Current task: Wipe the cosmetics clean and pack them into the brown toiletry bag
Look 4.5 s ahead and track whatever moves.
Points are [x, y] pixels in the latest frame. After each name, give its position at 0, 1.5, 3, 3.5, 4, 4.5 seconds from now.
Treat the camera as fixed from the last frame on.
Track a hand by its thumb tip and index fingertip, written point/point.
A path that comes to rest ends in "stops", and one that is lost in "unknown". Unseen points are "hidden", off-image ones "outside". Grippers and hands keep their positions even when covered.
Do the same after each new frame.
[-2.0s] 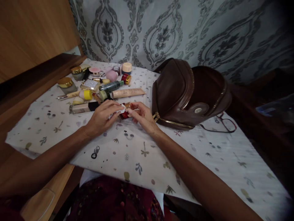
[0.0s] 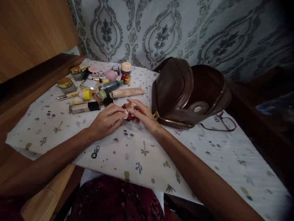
left hand: [123, 118]/[129, 118] [121, 115]/[126, 113] [121, 116]/[127, 113] [122, 114]/[128, 111] [124, 119]/[132, 116] [123, 116]/[128, 113]
right hand: [128, 109]/[126, 100] [129, 109]/[127, 101] [131, 109]/[128, 100] [129, 109]/[129, 102] [129, 105]/[133, 107] [130, 106]/[129, 99]

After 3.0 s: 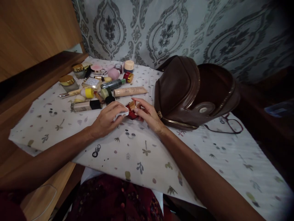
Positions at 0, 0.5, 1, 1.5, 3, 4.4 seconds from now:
red cosmetic jar with rose-gold lid: [132, 110] [132, 108] [132, 110] [132, 109] [132, 109] [137, 105]
white cleaning wipe: [124, 114] [125, 111] [131, 112] [126, 112] [130, 109] [133, 108]
left hand: [123, 115]/[129, 112] [124, 113]/[130, 110] [126, 118]/[134, 116] [125, 115]/[130, 112] [127, 117]/[136, 113] [127, 115]/[138, 111]
right hand: [133, 108]/[130, 99] [131, 108]/[131, 101] [131, 104]/[136, 106] [133, 105]/[132, 98] [132, 105]/[134, 105] [141, 99]/[138, 103]

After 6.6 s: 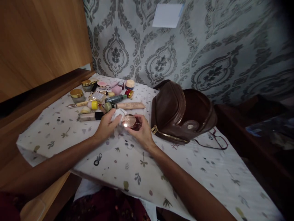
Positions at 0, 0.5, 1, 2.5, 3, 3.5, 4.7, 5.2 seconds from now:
red cosmetic jar with rose-gold lid: [132, 122] [135, 122] [179, 99] hidden hidden hidden hidden hidden
white cleaning wipe: [119, 117] [130, 120] [120, 127] [121, 129] [122, 129] stops
left hand: [122, 115]/[121, 118] [124, 123]/[128, 122] [122, 121]/[122, 120] [124, 125]/[123, 122] [125, 126]/[123, 123] [127, 126]/[124, 123] [124, 124]/[124, 125] [123, 122]/[124, 125]
right hand: [125, 127]/[133, 117] [126, 126]/[132, 116] [179, 102]/[183, 93] unknown

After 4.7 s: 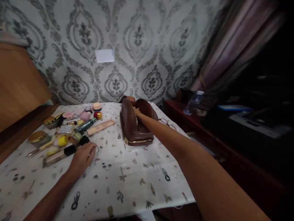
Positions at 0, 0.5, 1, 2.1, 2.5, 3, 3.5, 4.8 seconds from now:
dark blue jar with peach lid: [97, 107] [97, 107] [97, 107] [97, 107] [97, 107] [97, 107] [98, 107] [74, 124]
left hand: [95, 149]/[97, 148] [94, 147]/[97, 149] [93, 148]/[97, 149] [81, 125]/[81, 126] [70, 110]/[70, 111] [91, 109]/[88, 107] [101, 107]/[99, 104] [64, 118]/[65, 112]

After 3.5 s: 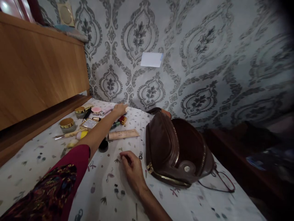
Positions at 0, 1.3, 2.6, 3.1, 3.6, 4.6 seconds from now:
white cleaning wipe: hidden hidden [103, 168] [116, 160] [112, 169] [115, 177]
frosted jar with gold lid: [80, 112] hidden [122, 157] [125, 163] [123, 159] [122, 159]
dark blue jar with peach lid: [125, 110] [99, 121] stops
left hand: [128, 111]/[126, 108] [92, 112]/[94, 107] [110, 162]/[113, 147] [125, 178]/[131, 174] [117, 174]/[121, 155] [120, 187]/[120, 168]
right hand: [123, 156]/[119, 157] [121, 157]/[119, 157] [106, 180]/[116, 156] [114, 178]/[116, 164] [109, 181]/[118, 162] [111, 179]/[117, 158]

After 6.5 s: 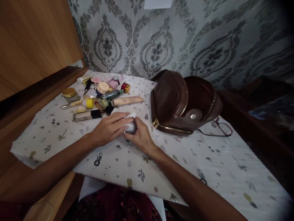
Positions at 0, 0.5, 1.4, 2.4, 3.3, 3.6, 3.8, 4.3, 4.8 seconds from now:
white cleaning wipe: [130, 118] [119, 121] [125, 121] [125, 119] [124, 117] [121, 118] [116, 116] [121, 120] [116, 114]
frosted jar with gold lid: [130, 126] [128, 125] [132, 124] [131, 122] [134, 118] [132, 120] [130, 121] [132, 120] [128, 120]
left hand: [126, 127]/[133, 120] [120, 115]/[118, 124] [123, 123]/[130, 111] [129, 133]/[133, 131] [124, 121]/[127, 114] [122, 118]/[127, 113] [120, 113]/[125, 115] [121, 119]/[127, 113] [118, 110]/[123, 115]
right hand: [122, 132]/[126, 118] [119, 133]/[126, 116] [123, 129]/[127, 117] [125, 131]/[129, 116] [130, 122]/[130, 111] [126, 128]/[130, 112] [126, 129]/[130, 113] [127, 128]/[133, 108] [129, 126]/[131, 112]

